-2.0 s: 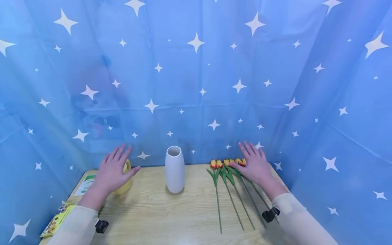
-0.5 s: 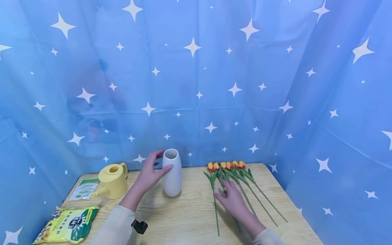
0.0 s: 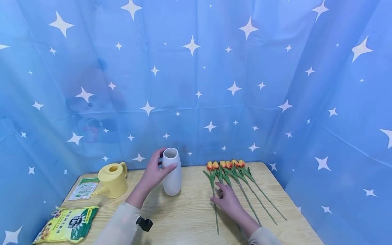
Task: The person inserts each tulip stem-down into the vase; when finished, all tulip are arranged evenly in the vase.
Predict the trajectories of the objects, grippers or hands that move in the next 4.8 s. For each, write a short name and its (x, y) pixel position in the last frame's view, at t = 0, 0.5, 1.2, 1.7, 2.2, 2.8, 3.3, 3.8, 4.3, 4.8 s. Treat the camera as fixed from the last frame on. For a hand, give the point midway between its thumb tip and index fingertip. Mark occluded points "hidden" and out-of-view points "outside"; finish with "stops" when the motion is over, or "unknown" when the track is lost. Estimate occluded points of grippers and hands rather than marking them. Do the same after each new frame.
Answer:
orange-yellow tulip: (214, 191) (214, 191) (213, 190) (214, 191) (213, 190) (213, 179) (216, 174) (215, 162) (220, 151) (221, 142)
right hand: (218, 191) (217, 194) (218, 195) (220, 197) (219, 194) (219, 187) (220, 180) (218, 169) (220, 156) (221, 147)

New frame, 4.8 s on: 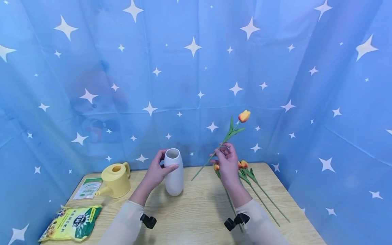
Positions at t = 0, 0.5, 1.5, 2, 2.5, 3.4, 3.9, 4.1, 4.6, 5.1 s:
orange-yellow tulip: (223, 143) (222, 133) (210, 128) (197, 132) (185, 138) (177, 140) (171, 143) (171, 145) (169, 147) (169, 153)
right hand: (222, 148) (219, 138) (207, 133) (195, 137) (186, 142) (181, 146) (177, 149) stops

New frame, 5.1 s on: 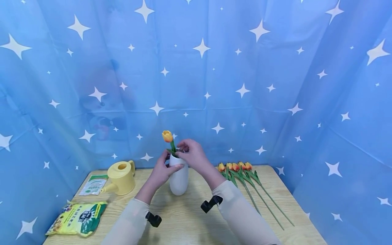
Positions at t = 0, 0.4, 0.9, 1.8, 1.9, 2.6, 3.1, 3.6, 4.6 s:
orange-yellow tulip: (227, 178) (227, 178) (227, 178) (227, 178) (227, 178) (227, 178) (230, 189) (228, 188) (223, 181)
right hand: (181, 150) (184, 149) (206, 160) (233, 185) (234, 187) (234, 191) (234, 193) (234, 194) (230, 188)

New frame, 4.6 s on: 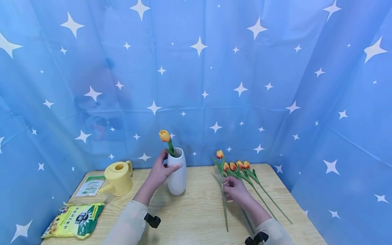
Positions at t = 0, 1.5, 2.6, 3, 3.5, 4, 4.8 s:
orange-yellow tulip: (223, 182) (227, 161) (225, 140) (226, 134) (220, 125) (209, 125) (190, 130)
right hand: (228, 187) (228, 165) (227, 141) (228, 134) (221, 126) (210, 127) (192, 134)

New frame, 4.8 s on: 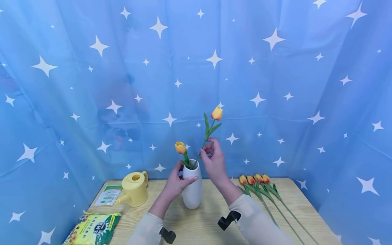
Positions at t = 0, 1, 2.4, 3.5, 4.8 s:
orange-yellow tulip: (205, 142) (194, 152) (191, 162) (195, 165) (195, 165)
right hand: (207, 146) (197, 157) (195, 160) (206, 163) (259, 202)

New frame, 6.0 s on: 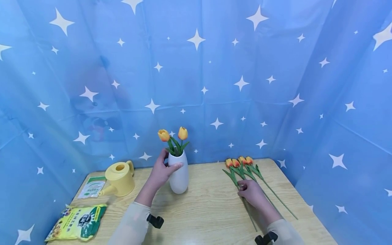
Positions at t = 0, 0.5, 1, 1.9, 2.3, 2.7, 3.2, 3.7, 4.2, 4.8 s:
orange-yellow tulip: (238, 186) (236, 190) (232, 181) (226, 171) (228, 164) (231, 156) (232, 145) (230, 142) (229, 136) (220, 132)
right hand: (243, 188) (240, 190) (237, 182) (231, 172) (231, 167) (234, 160) (231, 148) (229, 144) (228, 137) (220, 133)

